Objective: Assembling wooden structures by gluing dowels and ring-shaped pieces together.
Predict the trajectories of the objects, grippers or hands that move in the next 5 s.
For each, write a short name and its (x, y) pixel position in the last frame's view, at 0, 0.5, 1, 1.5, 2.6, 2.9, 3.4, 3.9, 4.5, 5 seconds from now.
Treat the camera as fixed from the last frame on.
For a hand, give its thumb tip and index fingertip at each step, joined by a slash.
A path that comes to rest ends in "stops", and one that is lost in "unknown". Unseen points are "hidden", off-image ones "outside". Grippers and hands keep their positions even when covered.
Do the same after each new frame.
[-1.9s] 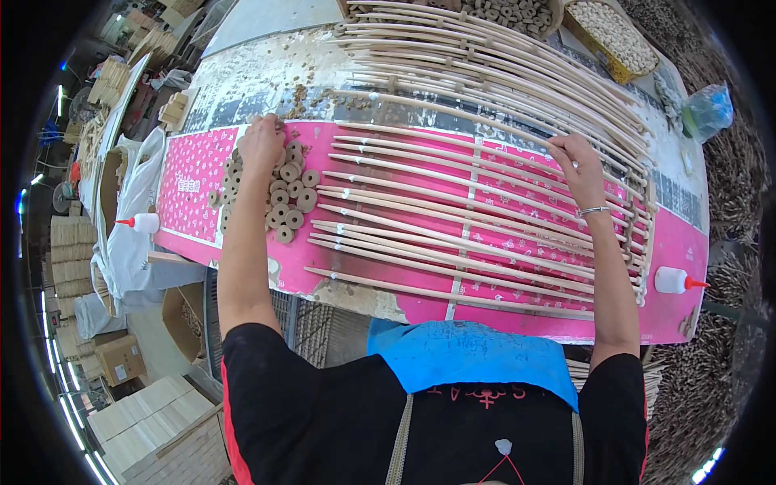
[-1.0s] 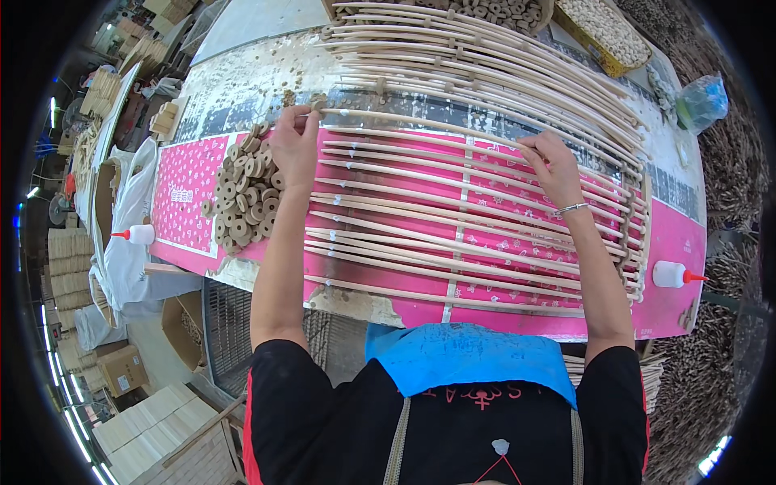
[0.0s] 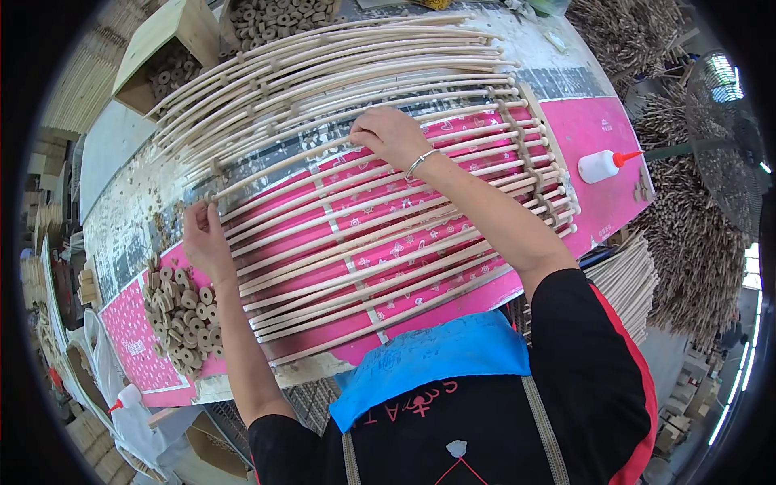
brown ring piece: hidden hidden hidden hidden (180, 239) (181, 238) (201, 220) (205, 209) (219, 210) (220, 210)
left hand: (210, 206)/(205, 205) (216, 207)/(201, 187) (221, 205)/(214, 184) (175, 268)/(167, 257) (173, 239)/(177, 226) (171, 240)/(177, 229) (193, 222)/(178, 219) (197, 220)/(171, 216) (224, 220)/(213, 195) (229, 218)/(219, 198)
right hand: (350, 138)/(356, 136) (360, 141)/(363, 134) (360, 134)/(363, 131) (381, 158)/(382, 149) (381, 149)/(380, 143) (381, 146)/(380, 142) (373, 151)/(373, 143) (359, 151)/(363, 144) (367, 148)/(371, 143) (366, 149)/(370, 143)

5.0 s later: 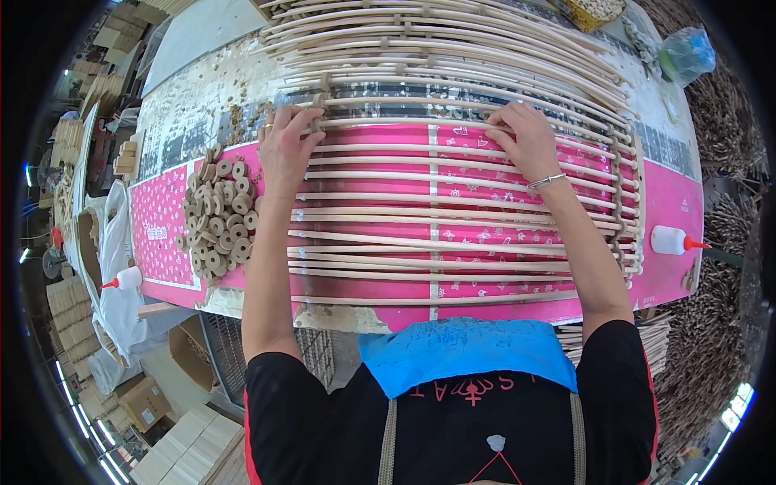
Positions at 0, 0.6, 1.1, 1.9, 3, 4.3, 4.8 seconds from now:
brown ring piece: hidden hidden (241, 175) (261, 141) (302, 135) (312, 141) (312, 141)
left hand: (320, 136)/(319, 112) (311, 135)/(307, 108) (251, 177)/(241, 161) (259, 140)/(263, 131) (294, 136)/(263, 111) (252, 167)/(246, 153) (248, 177)/(242, 163)
right hand: (488, 129)/(493, 126) (495, 126)/(499, 122) (494, 151)/(497, 145) (499, 145)/(499, 139) (487, 137)/(490, 135) (497, 166)/(500, 156) (500, 162)/(501, 153)

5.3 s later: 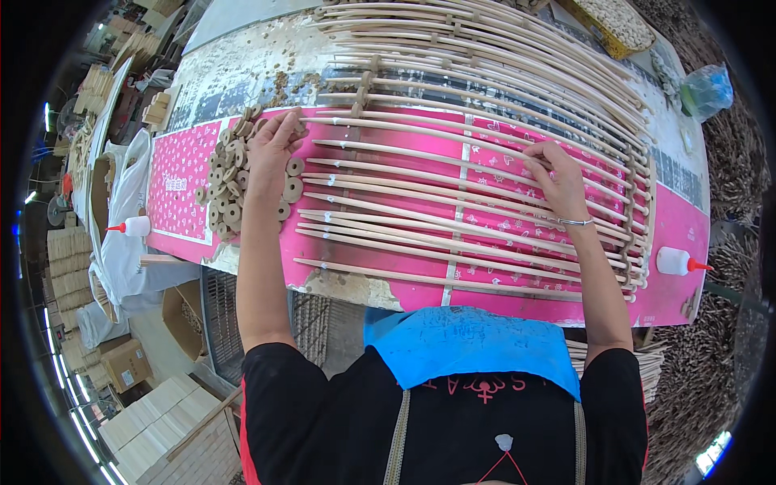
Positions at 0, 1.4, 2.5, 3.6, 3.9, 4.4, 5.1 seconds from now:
brown ring piece: (297, 122) (337, 124) (354, 130) stops
brown ring piece: hidden hidden hidden hidden (277, 139) (300, 135) (329, 143)
left hand: (290, 115)/(298, 111) (325, 120)/(306, 100) (337, 135)/(338, 112) (281, 159)/(286, 143) (280, 143)/(277, 139) (292, 136)/(292, 136) (327, 147)/(322, 144)
right hand: (528, 162)/(529, 154) (511, 158)/(519, 155) (520, 162)/(526, 154) (523, 182)/(524, 174) (524, 181)/(524, 173) (523, 178)/(524, 169) (515, 177)/(521, 169)

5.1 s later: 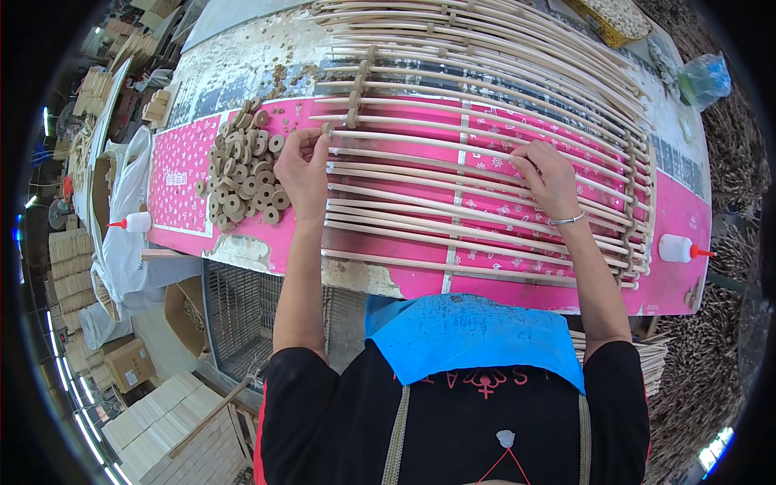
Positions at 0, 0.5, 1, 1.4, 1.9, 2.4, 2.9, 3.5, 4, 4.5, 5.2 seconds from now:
brown ring piece: (327, 132) (344, 138) stops
brown ring piece: hidden hidden hidden hidden hidden (293, 147) (293, 144) (324, 140) (329, 145) (325, 154) (303, 157)
left hand: (325, 136)/(320, 134) (340, 139)/(335, 137) (338, 135)/(335, 133) (338, 137)/(334, 133) (287, 159)/(284, 145) (296, 151)/(293, 139) (282, 144)/(291, 135) (318, 136)/(294, 119) (321, 140)/(297, 120) (334, 166)/(333, 138) (326, 165)/(325, 142)
right hand: (513, 162)/(519, 155) (512, 162)/(518, 157) (498, 159)/(503, 153) (502, 159)/(508, 152) (521, 182)/(525, 173) (518, 181)/(521, 177) (521, 181)/(524, 176) (516, 179)/(517, 172) (516, 171)/(519, 167) (516, 174)/(517, 169) (504, 175)/(506, 170)

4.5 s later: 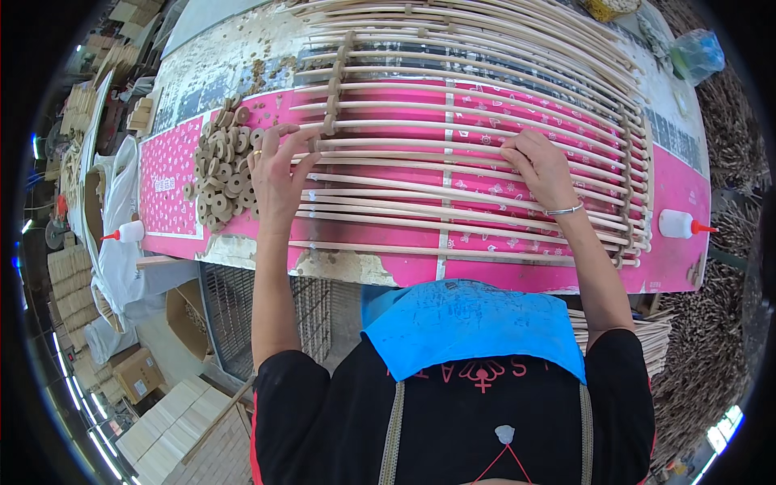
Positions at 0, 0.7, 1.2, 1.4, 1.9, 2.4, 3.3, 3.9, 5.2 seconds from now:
long pointed wooden dowel: (461, 145) (452, 145) (459, 136) (466, 120) (465, 101) stops
long pointed wooden dowel: (460, 160) (460, 160) (460, 160) (460, 160) (460, 160) (459, 149) (460, 147) (457, 143) (465, 141)
brown ring piece: (312, 144) (291, 149) (284, 141) (326, 125) (347, 92) stops
brown ring piece: hidden hidden hidden hidden hidden (278, 170) (295, 145) (285, 143) (316, 141)
left hand: (318, 156)/(315, 128) (310, 156)/(308, 132) (294, 149)/(292, 124) (298, 143)/(293, 110) (284, 141)/(275, 115) (281, 177)/(272, 151) (282, 148)/(264, 133) (289, 146)/(263, 122) (290, 141)/(271, 110)
right hand: (507, 152)/(509, 147) (495, 154)/(498, 148) (499, 144)/(500, 136) (509, 128)/(511, 123) (526, 116)/(528, 112) (519, 158)/(520, 147) (516, 159)/(514, 150) (504, 151)/(510, 148) (522, 149)/(524, 141)

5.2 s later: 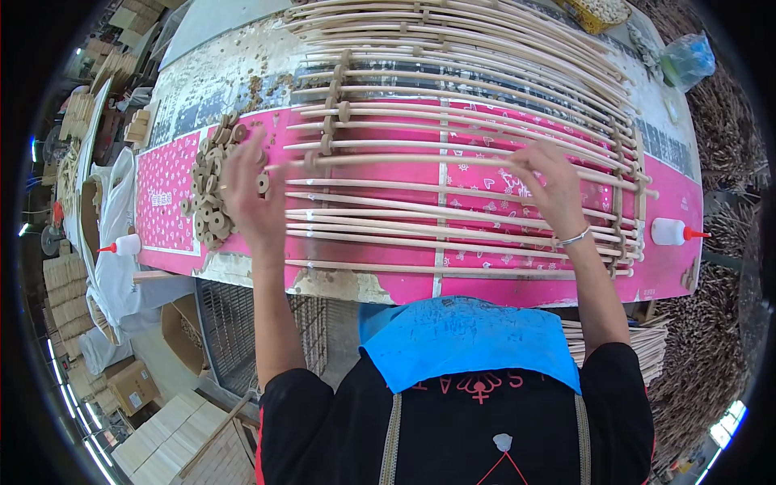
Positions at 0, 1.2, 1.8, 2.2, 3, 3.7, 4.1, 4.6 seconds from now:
long pointed wooden dowel: (458, 160) (461, 103) stops
long pointed wooden dowel: (453, 189) (453, 189) (453, 189) (452, 180) (453, 171) (454, 169) (459, 169) (449, 167)
brown ring piece: (312, 161) (354, 91) stops
brown ring piece: hidden (264, 203) (272, 192) (266, 175) (299, 165) (321, 160) (326, 163) (317, 163)
left hand: (286, 161)/(267, 129) (269, 200)/(255, 175) (273, 200)/(270, 178) (260, 179)/(266, 165) (293, 172)/(263, 151) (317, 170)/(297, 137) (325, 176)/(320, 151) (317, 178)/(314, 153)
right hand: (514, 166)/(516, 158) (530, 119)/(531, 112) (495, 199)/(495, 187) (498, 193)/(498, 183) (495, 181)/(497, 174) (494, 175)/(496, 171) (491, 179)/(496, 172) (483, 173)/(489, 169)

